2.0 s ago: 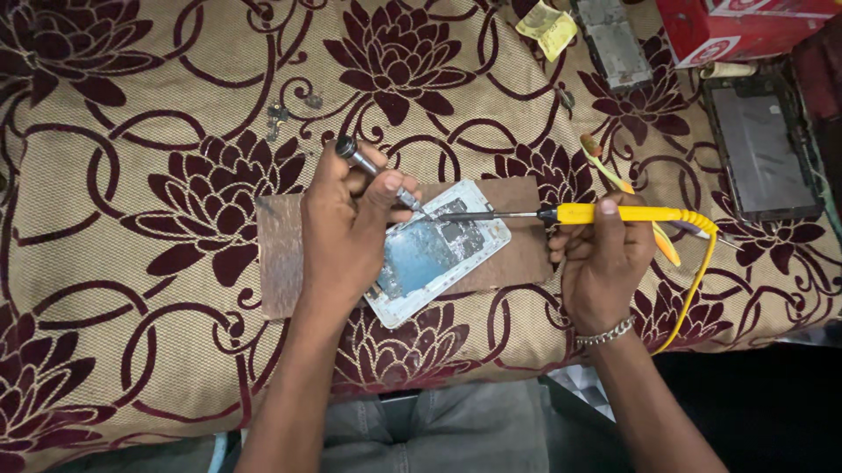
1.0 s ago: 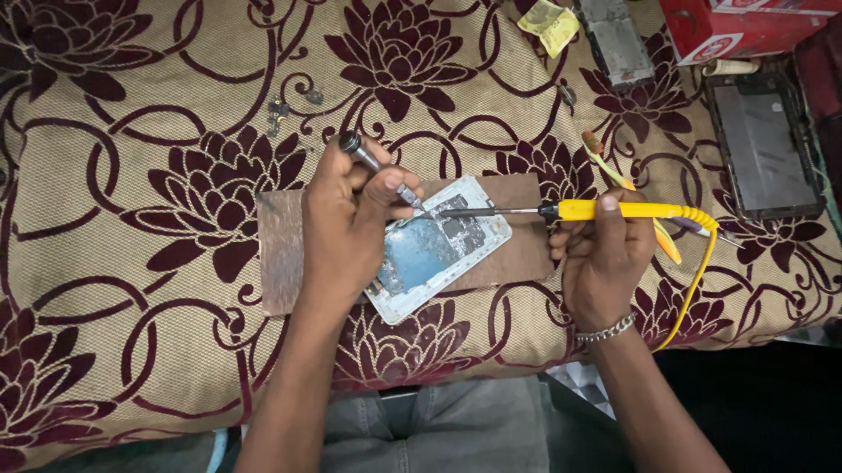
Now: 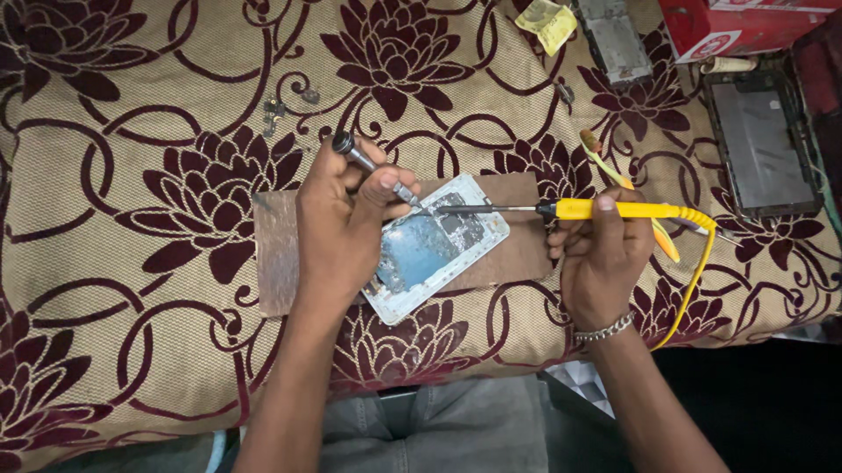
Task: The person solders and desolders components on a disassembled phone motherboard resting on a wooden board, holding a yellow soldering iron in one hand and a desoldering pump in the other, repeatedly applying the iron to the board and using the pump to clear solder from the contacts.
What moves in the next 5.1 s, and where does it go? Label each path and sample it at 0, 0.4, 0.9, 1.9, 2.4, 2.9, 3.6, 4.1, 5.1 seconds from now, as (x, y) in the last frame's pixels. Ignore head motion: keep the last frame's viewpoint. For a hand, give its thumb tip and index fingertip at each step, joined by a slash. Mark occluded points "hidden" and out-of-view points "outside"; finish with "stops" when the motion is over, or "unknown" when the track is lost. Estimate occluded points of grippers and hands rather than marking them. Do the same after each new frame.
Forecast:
right hand: (609, 198)/(599, 197) (608, 198)/(598, 199) (610, 196)/(600, 196) (618, 197)/(604, 200) (621, 197)/(606, 196) (618, 196)/(605, 196) (610, 194)/(598, 195) (603, 193)/(586, 199) (630, 194)/(598, 199)

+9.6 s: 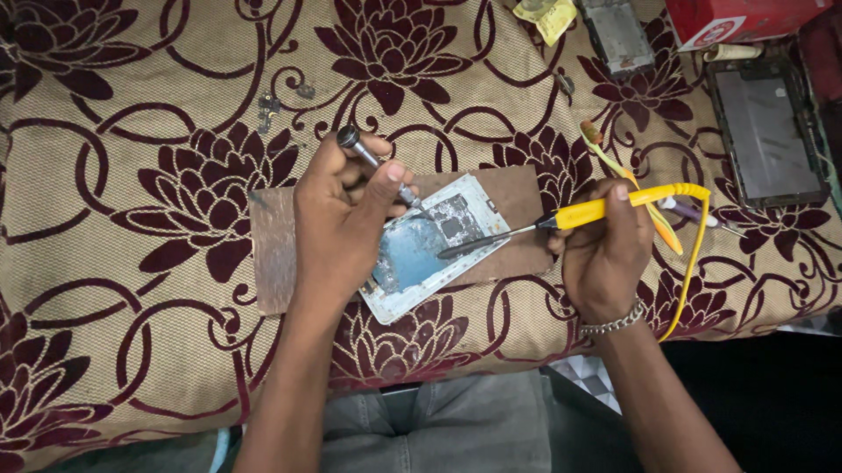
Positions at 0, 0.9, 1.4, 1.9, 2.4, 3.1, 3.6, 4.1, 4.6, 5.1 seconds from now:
yellow soldering iron: (575, 214) (580, 213) (579, 215) (581, 217) (581, 213) (582, 216) (580, 211) (582, 214) (590, 215) (593, 214)
right hand: (627, 187)/(597, 197) (639, 188)/(602, 196) (635, 190)/(602, 196) (642, 191)/(604, 198) (642, 188)/(604, 197) (644, 192)/(605, 198) (643, 190)/(602, 195) (648, 191)/(606, 198) (657, 193)/(616, 195) (665, 193)/(620, 194)

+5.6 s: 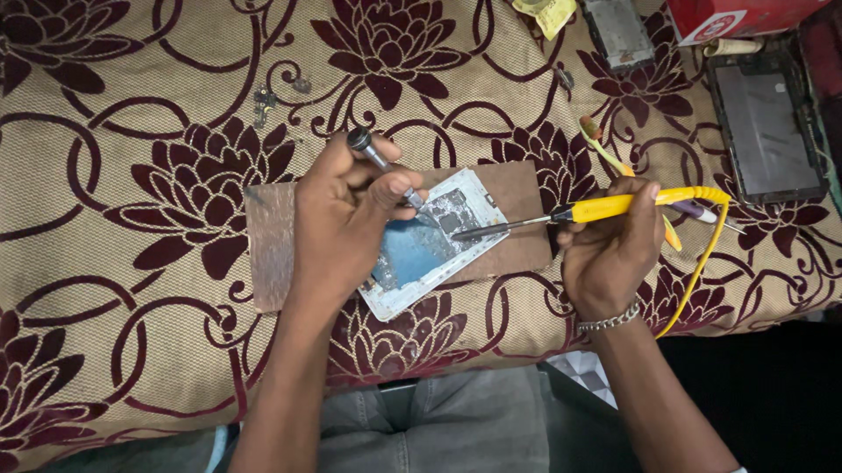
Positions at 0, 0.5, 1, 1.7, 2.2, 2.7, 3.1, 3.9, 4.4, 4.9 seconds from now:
slim metal tool with black cap: (391, 172) (400, 176) (403, 179) (406, 182) (425, 190) (450, 201) (445, 172) (427, 161) (426, 158) (388, 143)
left hand: (403, 168)/(396, 153) (414, 172)/(406, 161) (420, 177)/(412, 171) (423, 178)/(422, 169) (446, 195)/(432, 179) (453, 207)/(446, 179) (465, 172)/(449, 176) (444, 154)/(438, 156) (444, 153)/(438, 155) (401, 135)/(401, 133)

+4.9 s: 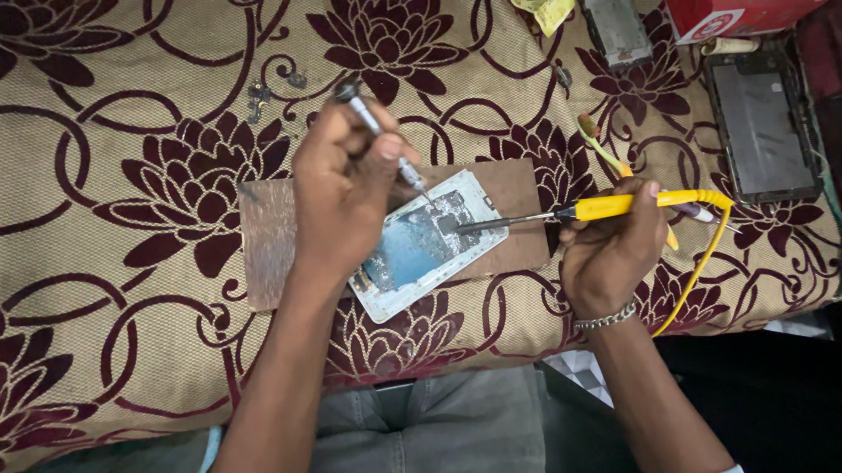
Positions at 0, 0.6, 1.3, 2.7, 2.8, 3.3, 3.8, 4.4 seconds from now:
right hand: (662, 186)/(622, 189) (680, 191)/(633, 187) (680, 192)/(632, 188) (676, 186)/(623, 189) (674, 186)/(623, 189) stops

